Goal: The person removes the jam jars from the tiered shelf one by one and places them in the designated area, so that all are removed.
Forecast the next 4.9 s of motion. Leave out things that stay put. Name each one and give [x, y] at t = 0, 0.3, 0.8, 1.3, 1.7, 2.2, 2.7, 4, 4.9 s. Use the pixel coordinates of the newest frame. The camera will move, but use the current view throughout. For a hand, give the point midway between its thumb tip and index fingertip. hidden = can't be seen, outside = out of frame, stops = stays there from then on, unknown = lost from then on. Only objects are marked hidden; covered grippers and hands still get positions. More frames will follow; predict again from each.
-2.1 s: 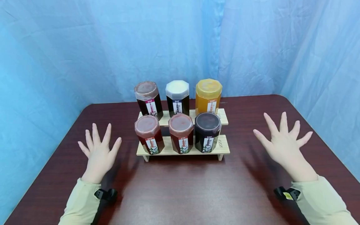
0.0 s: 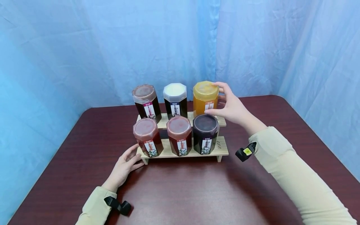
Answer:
yellow jam jar: [205, 99] [205, 99] [205, 99] [206, 99] [209, 99] [216, 99] [227, 98] [259, 117] [283, 125]
right hand: [211, 98] [211, 98] [210, 98] [210, 97] [215, 97] [222, 98] [234, 95] [267, 113] [287, 120]

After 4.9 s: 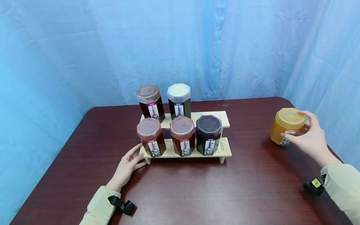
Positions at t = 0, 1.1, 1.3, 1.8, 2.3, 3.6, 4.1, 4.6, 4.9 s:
yellow jam jar: [287, 127] [296, 125] stops
right hand: [292, 122] [299, 119] [302, 119] [305, 120] [303, 119] [309, 110] [289, 111] [267, 112] [257, 105]

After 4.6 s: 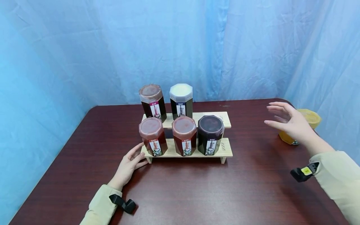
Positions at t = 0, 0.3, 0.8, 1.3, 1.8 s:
right hand: [268, 113] [258, 106] [240, 99] [223, 93] [199, 92]

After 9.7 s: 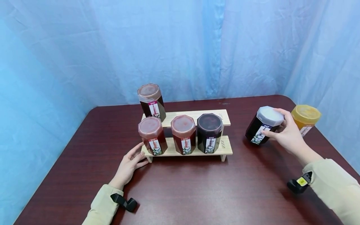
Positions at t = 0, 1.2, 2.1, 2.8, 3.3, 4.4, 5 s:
dark jam jar with white lid: [264, 126] [268, 127] [268, 125] [270, 122] stops
right hand: [269, 120] [273, 122] [274, 120] [276, 118] [279, 118] [283, 123] [276, 129]

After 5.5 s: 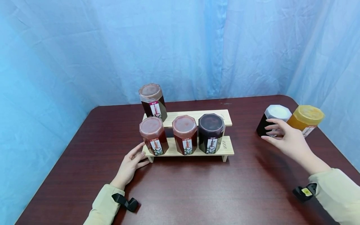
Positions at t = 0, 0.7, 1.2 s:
right hand: [266, 129] [246, 117] [218, 104]

